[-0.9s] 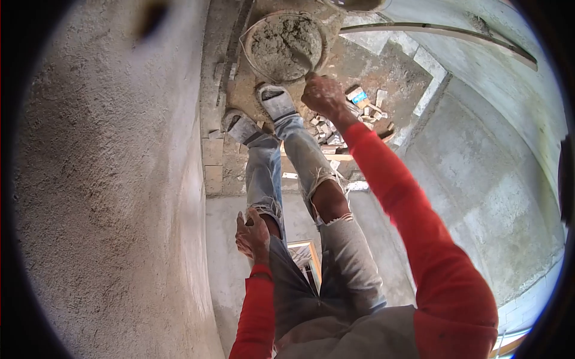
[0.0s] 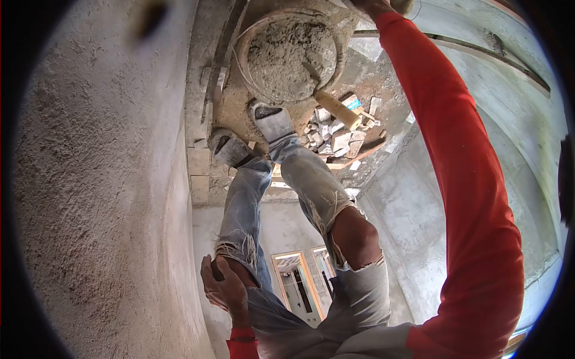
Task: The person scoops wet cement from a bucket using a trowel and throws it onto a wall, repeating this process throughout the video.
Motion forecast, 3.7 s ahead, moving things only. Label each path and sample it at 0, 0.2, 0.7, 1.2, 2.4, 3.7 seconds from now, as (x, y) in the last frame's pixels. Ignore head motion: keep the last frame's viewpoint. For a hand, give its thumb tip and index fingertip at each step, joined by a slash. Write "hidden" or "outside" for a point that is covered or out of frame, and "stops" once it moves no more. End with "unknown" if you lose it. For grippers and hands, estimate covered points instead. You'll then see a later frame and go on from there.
wooden-handled trowel: (323, 94) (323, 94) (323, 94) (323, 94) (330, 63) (274, 76)
left hand: (219, 260)/(210, 257) (219, 262)/(210, 259) (227, 265)/(221, 263) (245, 264)/(242, 265) (245, 263)/(240, 265) (240, 262)/(237, 263)
right hand: outside outside outside (373, 27)/(380, 33) (337, 94)/(335, 92) (281, 92)/(279, 89)

